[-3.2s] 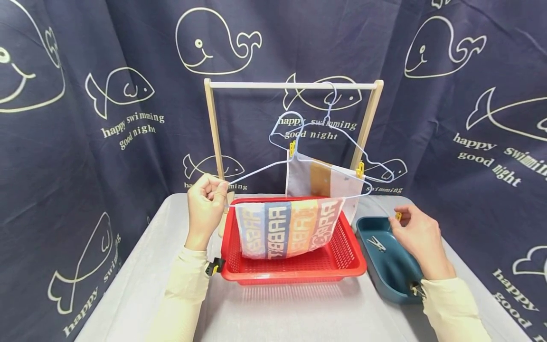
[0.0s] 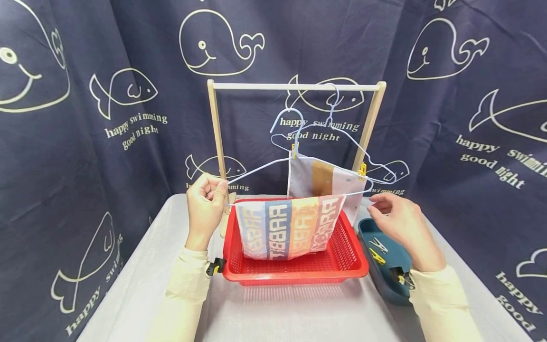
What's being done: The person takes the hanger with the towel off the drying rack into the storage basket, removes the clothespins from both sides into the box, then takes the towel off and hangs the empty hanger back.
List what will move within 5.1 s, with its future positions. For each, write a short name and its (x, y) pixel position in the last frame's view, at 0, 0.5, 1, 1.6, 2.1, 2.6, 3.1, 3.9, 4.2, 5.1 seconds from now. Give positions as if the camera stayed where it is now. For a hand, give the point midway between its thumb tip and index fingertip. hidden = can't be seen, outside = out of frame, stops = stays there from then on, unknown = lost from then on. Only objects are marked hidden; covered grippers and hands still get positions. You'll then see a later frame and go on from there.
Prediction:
right hand: (376, 206) (362, 205) (352, 201) (349, 200) (343, 204) (336, 211) (333, 216) (330, 224) (330, 225) (334, 234)

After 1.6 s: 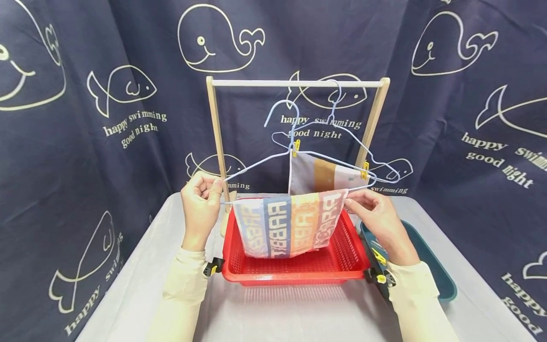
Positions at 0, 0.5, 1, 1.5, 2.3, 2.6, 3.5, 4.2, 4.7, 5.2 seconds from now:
right hand: (351, 200) (345, 204) (338, 211) (335, 216) (332, 224) (331, 225) (335, 234) (335, 236) (333, 229) (333, 219)

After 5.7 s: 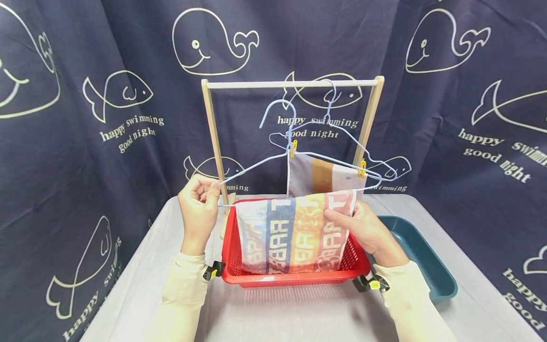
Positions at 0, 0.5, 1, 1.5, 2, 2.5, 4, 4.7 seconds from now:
right hand: (330, 213) (329, 212) (327, 215) (326, 217) (326, 222) (324, 226) (321, 234) (321, 236)

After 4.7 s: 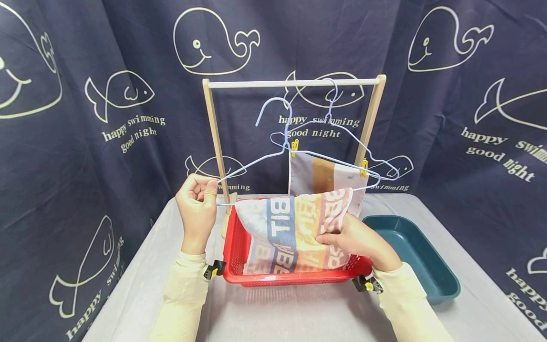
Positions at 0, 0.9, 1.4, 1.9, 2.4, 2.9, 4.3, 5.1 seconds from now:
right hand: (323, 236) (324, 237) (327, 231) (333, 222) (327, 216) (327, 214) (321, 225) (322, 232)

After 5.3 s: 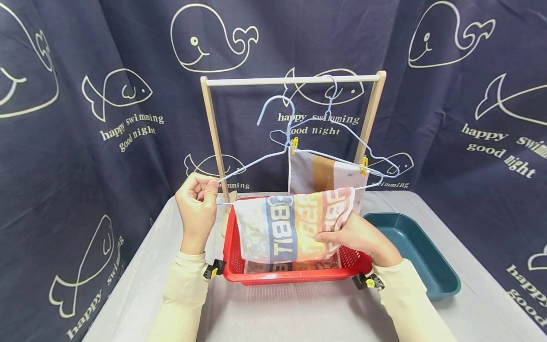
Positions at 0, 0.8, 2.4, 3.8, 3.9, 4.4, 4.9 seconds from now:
light blue wire hanger: (288, 154) (288, 153) (293, 154) (298, 158) stops
right hand: (322, 233) (323, 232) (327, 216) (331, 209) stops

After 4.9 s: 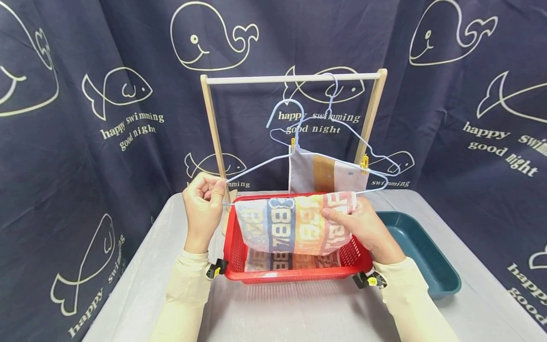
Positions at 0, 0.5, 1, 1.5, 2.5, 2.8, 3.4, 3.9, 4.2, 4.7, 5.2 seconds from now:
right hand: (330, 210) (329, 212) (328, 214) (327, 215) (326, 217) (326, 218) (325, 220) (325, 222) (325, 221) stops

